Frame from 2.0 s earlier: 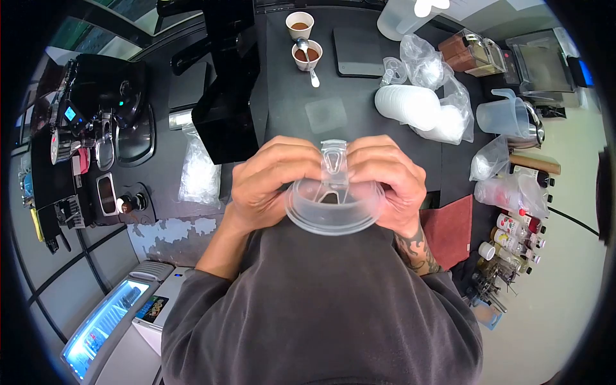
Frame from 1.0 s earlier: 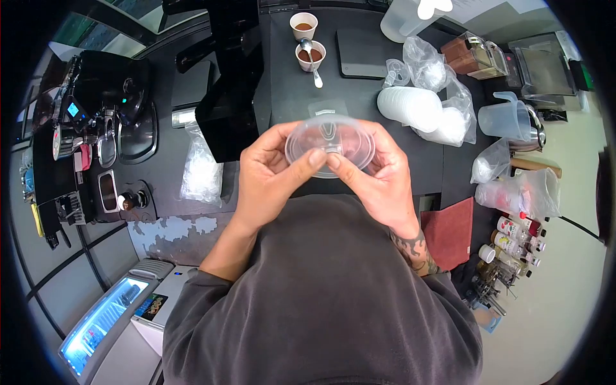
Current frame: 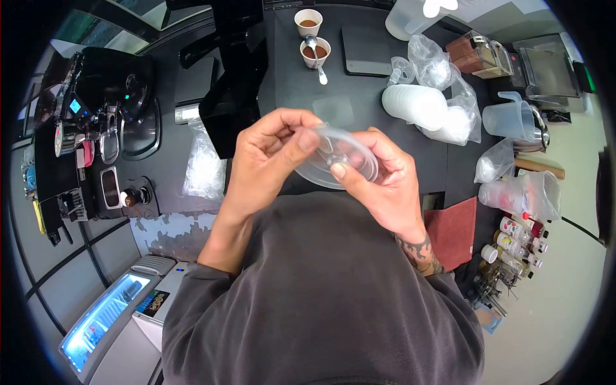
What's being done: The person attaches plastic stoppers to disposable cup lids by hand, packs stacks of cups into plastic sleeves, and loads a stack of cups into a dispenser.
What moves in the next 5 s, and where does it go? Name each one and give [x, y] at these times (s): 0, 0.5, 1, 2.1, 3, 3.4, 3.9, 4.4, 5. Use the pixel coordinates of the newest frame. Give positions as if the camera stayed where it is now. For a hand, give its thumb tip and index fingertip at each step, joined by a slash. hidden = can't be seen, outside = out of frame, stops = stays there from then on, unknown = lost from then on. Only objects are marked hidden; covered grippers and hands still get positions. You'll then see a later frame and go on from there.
clear plastic cup lid with stopper: [336, 159] [337, 155] [341, 164] [337, 175] [337, 158] stops
left hand: [313, 139]/[319, 124] [310, 131]/[320, 124] [317, 141]/[327, 132] [321, 177]/[324, 157] [324, 147]/[312, 109] [327, 145]/[317, 112] [326, 137]/[317, 109] [323, 134]/[314, 109] [323, 144]/[316, 115]
right hand: [334, 168]/[335, 147] [336, 153]/[326, 134] [339, 165]/[330, 145] [343, 181]/[342, 152] [347, 146]/[335, 124] [348, 148]/[336, 125] [349, 148]/[348, 121] [349, 142]/[343, 116] [344, 145]/[337, 121]

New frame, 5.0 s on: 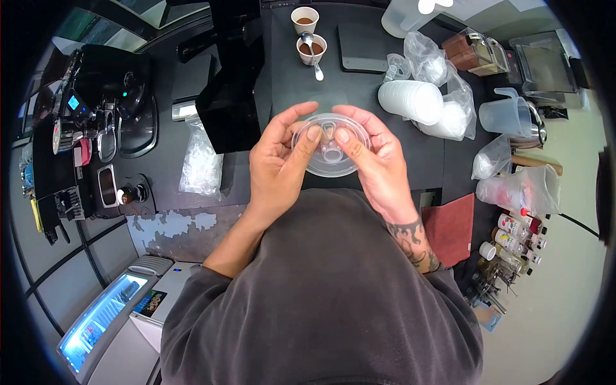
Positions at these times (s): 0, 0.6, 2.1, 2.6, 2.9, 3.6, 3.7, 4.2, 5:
clear plastic cup lid with stopper: [331, 145] [345, 161] [432, 104] hidden hidden hidden hidden hidden hidden
tall stack of translucent lids: [411, 101] [411, 101] [425, 101] [395, 109] [373, 108] [370, 120] [359, 131] [368, 132] [366, 133]
left hand: [318, 134]/[311, 106] [328, 158]/[321, 134] [431, 129]/[432, 79] [399, 119]/[394, 90] [379, 117]/[372, 91] [348, 149]/[345, 116] [347, 159]/[340, 123] [388, 151]/[348, 109] [379, 146]/[347, 113]
right hand: [339, 135]/[332, 112] [395, 214]/[353, 137] [439, 105]/[446, 92] [430, 116]/[419, 107] [406, 93]/[392, 95] [396, 140]/[405, 107] [388, 153]/[394, 120] [387, 154]/[387, 110] [382, 157]/[380, 112]

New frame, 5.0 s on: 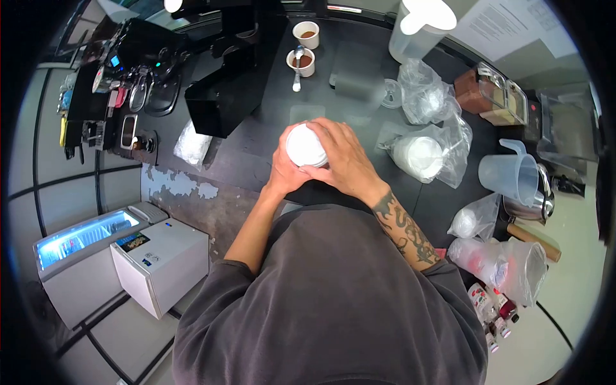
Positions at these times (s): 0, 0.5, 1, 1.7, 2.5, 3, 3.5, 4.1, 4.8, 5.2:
tall stack of translucent lids: [307, 146] [307, 145] [349, 136] [351, 144] [344, 139] stops
clear plastic sleeve: [476, 217] [476, 217] [476, 217] [476, 217] [476, 217] [486, 228] [409, 214] [342, 186] [271, 134] [271, 134]
short stack of translucent lids: [465, 222] [465, 222] [465, 222] [465, 222] [465, 222] [454, 214] [374, 194] [384, 190] [379, 163] [367, 170]
left hand: [324, 163]/[296, 124] [315, 169]/[312, 145] [328, 165]/[320, 145] [347, 175]/[364, 145] [349, 175]/[359, 141] [380, 198]/[387, 178] [374, 186]/[379, 178] [277, 141]/[283, 144] [261, 172]/[247, 155] [357, 217]/[354, 154]
right hand: [307, 170]/[312, 127] [316, 174]/[315, 143] [355, 153]/[371, 126] [366, 147]/[335, 159] [488, 223]/[502, 218] [510, 259]/[511, 253] [446, 242]/[429, 231] [394, 208]/[391, 186] [391, 182]/[399, 148] [371, 202]/[395, 160]

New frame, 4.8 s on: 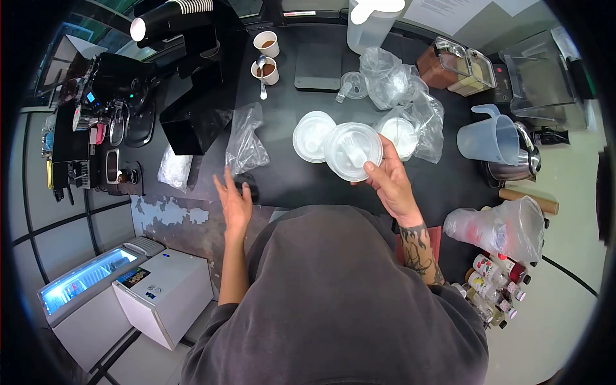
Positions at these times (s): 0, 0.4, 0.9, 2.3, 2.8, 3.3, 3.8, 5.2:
clear plastic sleeve: [245, 141] [245, 141] [245, 141] [245, 141] [245, 141] [245, 141] [245, 141] [283, 220]
short stack of translucent lids: [353, 151] [340, 159] [330, 181] [321, 142] [320, 137] [316, 138] [316, 138] hidden
left hand: [243, 183]/[227, 168] [336, 203]/[319, 140] [350, 231]/[328, 148] [307, 131]/[304, 118] [311, 125]/[310, 112] [298, 146]/[283, 116] [262, 170]/[253, 147] [222, 269]/[231, 247]
right hand: [365, 164]/[368, 132] [348, 186]/[364, 142] [347, 221]/[356, 180] [333, 147]/[346, 134] [330, 141]/[343, 122] [323, 147]/[346, 120] [322, 146]/[346, 119] [327, 187]/[317, 166]

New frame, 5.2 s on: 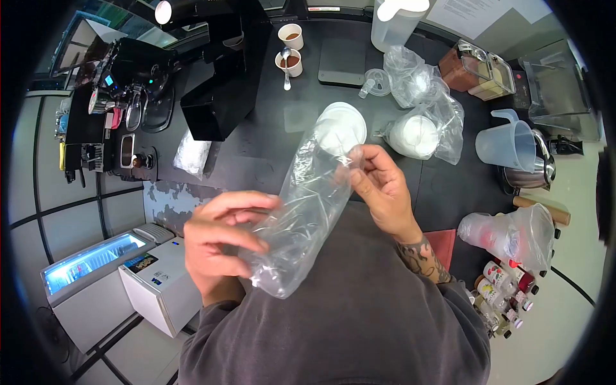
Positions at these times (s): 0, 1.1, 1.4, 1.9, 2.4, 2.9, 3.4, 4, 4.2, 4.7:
clear plastic sleeve: [306, 207] [320, 180] [318, 170] [323, 160] [321, 160] [330, 157] [337, 148] [338, 150] [340, 145] [333, 139]
left hand: [241, 252]/[252, 230] [312, 123]/[312, 117] [316, 112]/[317, 112] [320, 107]/[318, 105] [315, 108]/[316, 103] [318, 105]/[318, 100] [323, 107]/[321, 106] [318, 121]/[320, 121] [319, 119]/[322, 118] [324, 100]/[323, 101]
right hand: [353, 176]/[343, 155] [373, 141]/[371, 137] [371, 128]/[369, 126] [373, 124]/[375, 117] [371, 120]/[369, 106] [372, 117]/[374, 104] [373, 112]/[372, 104] [371, 120]/[366, 118] [370, 115]/[366, 114] [367, 105]/[364, 108]

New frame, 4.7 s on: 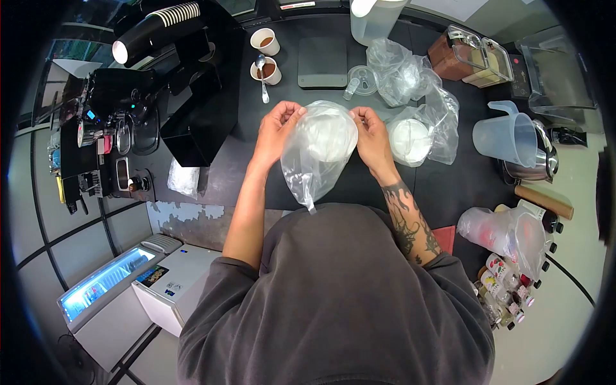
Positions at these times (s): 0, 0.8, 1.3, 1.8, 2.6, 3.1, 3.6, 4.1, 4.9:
tall stack of translucent lids: [328, 132] [328, 132] [314, 141] [314, 157] [310, 138] [310, 146] [305, 156] [309, 158] [314, 175]
clear plastic sleeve: [318, 154] [314, 152] [310, 154] [309, 177] [303, 159] [305, 163] [300, 172] [301, 180] [306, 192]
left hand: [304, 113]/[303, 114] [296, 135]/[296, 129] [291, 118]/[295, 113] [294, 127]/[288, 119] [328, 176]/[292, 136] [297, 159]/[294, 147] [286, 169]/[289, 160] [289, 183]/[289, 174] [289, 176]/[295, 155]
right hand: [350, 113]/[347, 115] [344, 134]/[336, 133] [345, 126]/[341, 126] [339, 114]/[344, 109] [314, 155]/[309, 120] [314, 169]/[310, 141] [308, 170]/[307, 147] [308, 173]/[310, 147] [318, 182]/[320, 161]

